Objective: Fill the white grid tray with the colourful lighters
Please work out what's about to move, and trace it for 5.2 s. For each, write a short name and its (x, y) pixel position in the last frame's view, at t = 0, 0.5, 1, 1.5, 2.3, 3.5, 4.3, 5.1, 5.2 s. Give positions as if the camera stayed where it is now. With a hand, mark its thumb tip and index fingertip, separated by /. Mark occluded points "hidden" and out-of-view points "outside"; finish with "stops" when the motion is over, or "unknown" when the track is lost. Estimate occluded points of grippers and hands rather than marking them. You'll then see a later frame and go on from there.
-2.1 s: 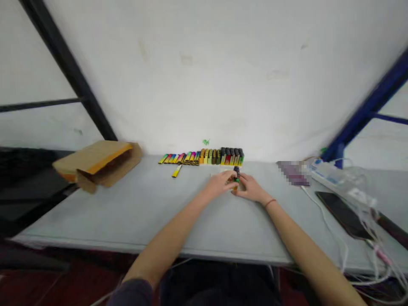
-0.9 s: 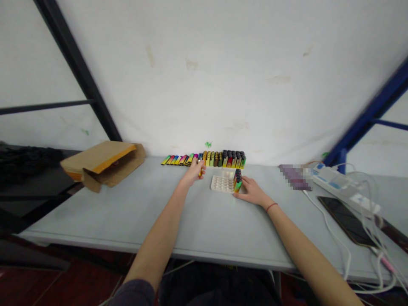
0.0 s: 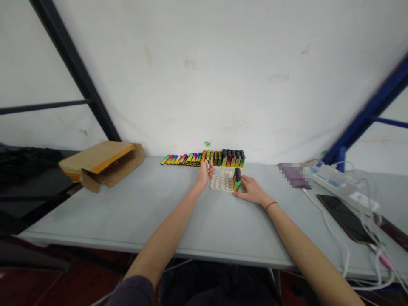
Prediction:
yellow and white lighter: (208, 169) (209, 169) (226, 172) (227, 174) stops
green and yellow lighter: (164, 159) (164, 159) (164, 159) (164, 159) (164, 159) (163, 158) (157, 159) (164, 172) (170, 172)
blue and yellow lighter: (173, 159) (173, 159) (173, 159) (173, 159) (173, 159) hidden hidden (174, 173) (180, 174)
red and yellow lighter: (169, 159) (169, 159) (169, 159) (169, 159) (169, 159) hidden hidden (169, 173) (175, 174)
left hand: (208, 161)/(211, 166) (210, 160)/(211, 167) (228, 170)/(229, 169) (229, 173)/(232, 172) (230, 176)/(232, 169) (181, 164)/(183, 160) (179, 165)/(180, 160) (183, 184)/(188, 178) (190, 184)/(195, 177)

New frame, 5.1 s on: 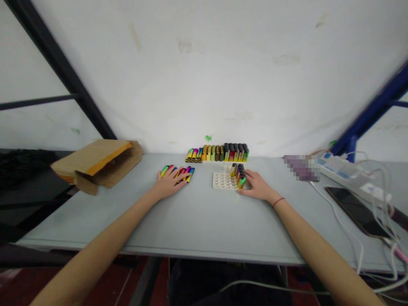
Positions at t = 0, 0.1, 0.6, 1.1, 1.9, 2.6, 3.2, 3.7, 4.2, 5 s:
green and yellow lighter: (163, 171) (170, 171) (174, 169) (176, 167) (208, 165) (209, 169) (210, 170) (217, 172) (233, 172) (233, 172)
blue and yellow lighter: (192, 172) (198, 173) (205, 170) (205, 170) (205, 170) (205, 170) (205, 170) (205, 170) (205, 170) (207, 166)
magenta and yellow lighter: (188, 171) (195, 171) (200, 170) stops
red and yellow lighter: (183, 172) (190, 172) (195, 172) stops
blue and yellow lighter: (174, 171) (181, 171) (186, 171) stops
red and yellow lighter: (169, 171) (176, 171) (178, 170) stops
left hand: (185, 182)/(190, 175) (192, 181)/(197, 174) (184, 164)/(183, 159) (174, 168)/(173, 170) (211, 154)/(213, 155) (208, 161)/(209, 171) (208, 161)/(210, 172) (224, 160)/(221, 165) (235, 174)/(235, 170) (210, 167)/(207, 165)

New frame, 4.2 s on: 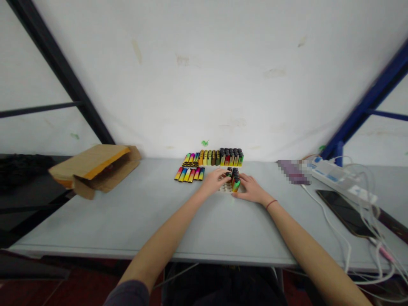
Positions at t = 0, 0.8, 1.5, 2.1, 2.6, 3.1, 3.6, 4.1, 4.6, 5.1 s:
blue and yellow lighter: (201, 173) (203, 170) (206, 171) (208, 172) (204, 173) (205, 173) (224, 175) (227, 177) stops
left hand: (230, 178)/(231, 174) (206, 172)/(203, 170) unknown

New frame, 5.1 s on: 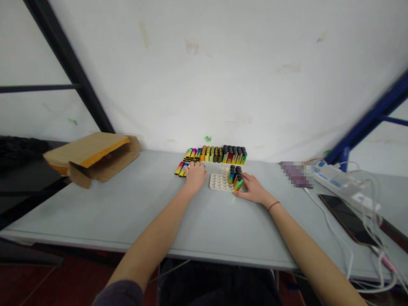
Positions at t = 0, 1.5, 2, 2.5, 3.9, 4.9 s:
magenta and yellow lighter: hidden hidden (208, 165) hidden hidden (230, 177)

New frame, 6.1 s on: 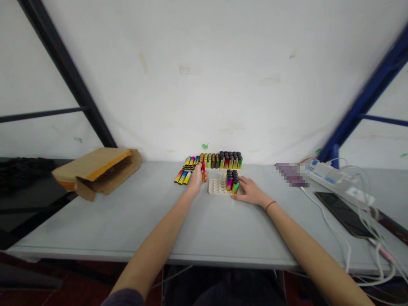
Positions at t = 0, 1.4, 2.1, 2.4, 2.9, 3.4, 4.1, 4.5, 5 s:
red and yellow lighter: (203, 170) (201, 172) (201, 174) (210, 173) (229, 185) stops
yellow and white lighter: (187, 178) (187, 178) (187, 178) (187, 178) (187, 178) (187, 178) (199, 172) (205, 169) (208, 174)
left hand: (203, 163)/(204, 169) (199, 166)/(202, 174) (198, 167)/(202, 174) (208, 163)/(211, 169) (232, 186)/(233, 182) (232, 185)/(232, 180) (196, 175)/(197, 176) (203, 170)/(205, 174) (206, 160)/(210, 168)

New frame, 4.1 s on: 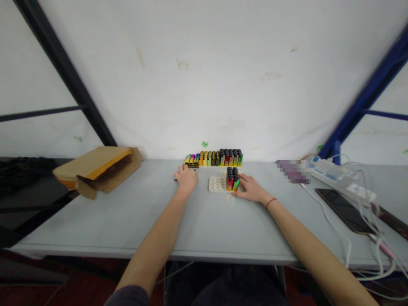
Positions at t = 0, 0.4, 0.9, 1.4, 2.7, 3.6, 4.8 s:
yellow and white lighter: (199, 170) (205, 167) (208, 172) (204, 171) (212, 169) (223, 176) (223, 176)
blue and yellow lighter: (183, 175) (183, 175) (183, 175) (183, 175) (183, 175) hidden (204, 167)
left hand: (196, 173)/(197, 174) (203, 168)/(205, 171) (206, 157)/(210, 165) (202, 162)/(205, 173) (215, 167)/(215, 165) (201, 168)/(202, 167) (207, 159)/(206, 166)

